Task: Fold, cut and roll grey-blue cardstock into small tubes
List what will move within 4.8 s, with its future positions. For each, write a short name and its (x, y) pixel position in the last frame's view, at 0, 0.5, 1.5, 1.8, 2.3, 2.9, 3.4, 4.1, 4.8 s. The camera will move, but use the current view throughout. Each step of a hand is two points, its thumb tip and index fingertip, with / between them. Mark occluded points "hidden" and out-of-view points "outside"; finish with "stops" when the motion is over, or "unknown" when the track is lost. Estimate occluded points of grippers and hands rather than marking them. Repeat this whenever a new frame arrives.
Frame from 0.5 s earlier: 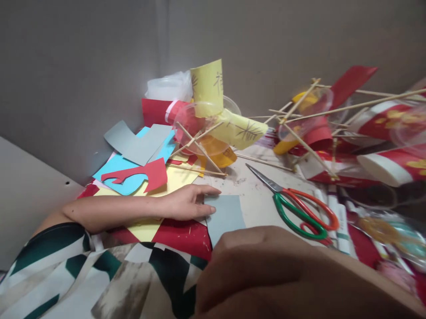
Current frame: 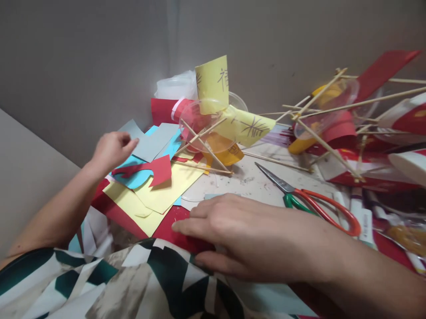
large grey-blue cardstock piece: (141, 142) (141, 142) (141, 142) (141, 142) (141, 142) (140, 143) (106, 107) (180, 206) (185, 207)
small grey-blue cardstock piece: (166, 142) (166, 142) (166, 142) (166, 142) (166, 142) (166, 142) (166, 142) (166, 142) (150, 146)
left hand: (138, 143)/(132, 152) (162, 149)/(157, 148) (179, 150)/(179, 154) (185, 149)/(186, 153) (175, 148)/(175, 146) (134, 143)/(125, 136) (88, 114)/(82, 102) (163, 161)/(164, 150) (144, 153)/(137, 145)
right hand: (198, 255)/(192, 249) (237, 182)/(247, 189) (234, 170)/(227, 170) (240, 169)/(234, 169) (243, 178)/(242, 177) (203, 209)/(209, 214) (190, 191)/(186, 187) (187, 195)/(186, 204) (187, 191)/(186, 193)

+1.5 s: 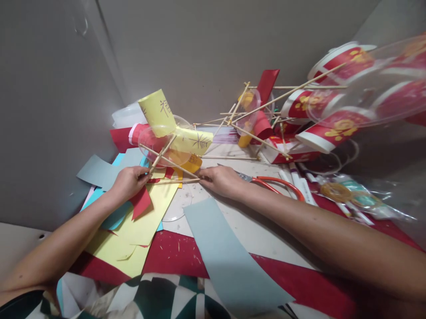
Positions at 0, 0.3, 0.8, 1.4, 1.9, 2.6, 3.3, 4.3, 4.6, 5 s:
large grey-blue cardstock piece: (103, 173) (103, 173) (103, 173) (107, 180) (54, 161) (134, 253) (150, 246) hidden hidden hidden
small grey-blue cardstock piece: (134, 159) (134, 159) (134, 159) (134, 159) (134, 159) (134, 159) (121, 178) hidden hidden hidden
notched bright blue sheet: (114, 211) (114, 211) (114, 211) (114, 211) (114, 211) (114, 211) (114, 211) (128, 181) (125, 180) (106, 166)
left hand: (149, 175)/(151, 179) (155, 173)/(158, 176) (144, 176)/(145, 172) (103, 180)/(92, 175) (37, 170)/(28, 160) (129, 197)/(128, 186) (117, 187)/(108, 180) (110, 192)/(97, 187) (117, 191)/(102, 188) (84, 176)/(79, 184)
right hand: (203, 180)/(199, 180) (208, 177)/(204, 178) (212, 185)/(212, 184) (184, 230)/(191, 232) (166, 216)/(164, 211) (160, 224)/(165, 231) (160, 219)/(163, 220) unknown

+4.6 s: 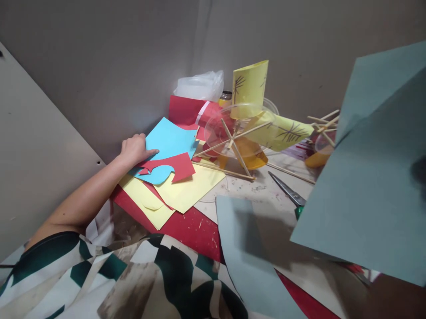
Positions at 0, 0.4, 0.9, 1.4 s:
large grey-blue cardstock piece: hidden hidden (252, 228) (243, 220)
notched bright blue sheet: (166, 144) (159, 123) (125, 58) (139, 95)
left hand: (158, 151)/(145, 143) (141, 124)/(135, 129) (107, 77)/(99, 81) (112, 104)/(107, 103)

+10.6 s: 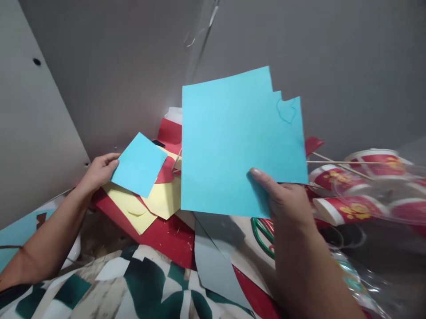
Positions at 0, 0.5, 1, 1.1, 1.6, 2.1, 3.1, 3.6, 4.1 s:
notched bright blue sheet: (240, 146) (211, 178) (223, 174) (200, 186) (164, 163) stops
folded bright blue sheet: (139, 164) (126, 137) (102, 126) (92, 121) (89, 119) (203, 171) (269, 174) (229, 163) (229, 164)
left hand: (122, 162)/(125, 160) (94, 146)/(97, 139) (102, 148)/(109, 142) (96, 147)/(104, 139) (112, 158)/(119, 146) (160, 161)/(163, 159) (253, 170)/(248, 135) unknown
right hand: (250, 169)/(256, 159) (235, 184)/(237, 178) (233, 185)/(235, 185) (220, 188)/(228, 194) (175, 169)/(178, 158) (203, 172)/(195, 170) (322, 162)/(250, 143) (224, 170)/(252, 142) (225, 175)/(253, 144)

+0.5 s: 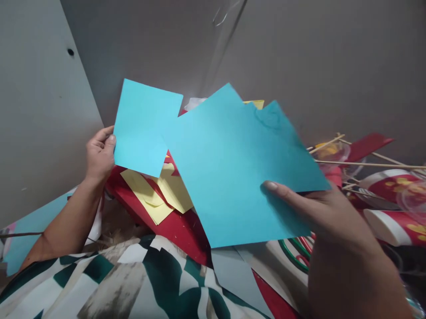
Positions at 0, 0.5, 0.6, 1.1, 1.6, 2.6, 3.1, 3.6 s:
notched bright blue sheet: (240, 173) (256, 169) (227, 181) (187, 153) stops
folded bright blue sheet: (145, 127) (124, 115) (114, 110) (112, 107) (229, 165) (318, 173) (261, 157) (261, 158)
left hand: (116, 135)/(118, 128) (123, 137)/(129, 131) (118, 136)/(125, 128) (132, 148)/(139, 136) (180, 152)/(183, 150) (296, 166)/(289, 125) unknown
right hand: (266, 182)/(266, 176) (263, 183)/(264, 184) (247, 185)/(253, 192) (195, 162)/(198, 150) (231, 166)/(219, 163) (416, 159)/(293, 134) (255, 165)/(293, 134) (254, 171)/(292, 137)

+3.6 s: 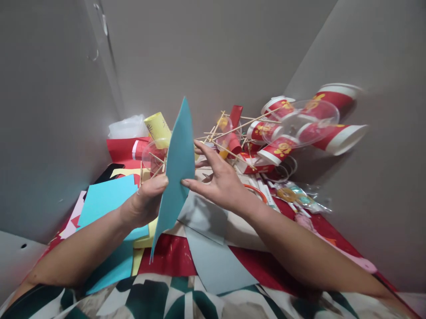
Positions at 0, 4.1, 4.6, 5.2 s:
folded bright blue sheet: (176, 173) hidden hidden (203, 206)
left hand: (173, 173)/(195, 174) (177, 172)/(192, 179) (148, 145)/(177, 151) (172, 193)/(169, 193)

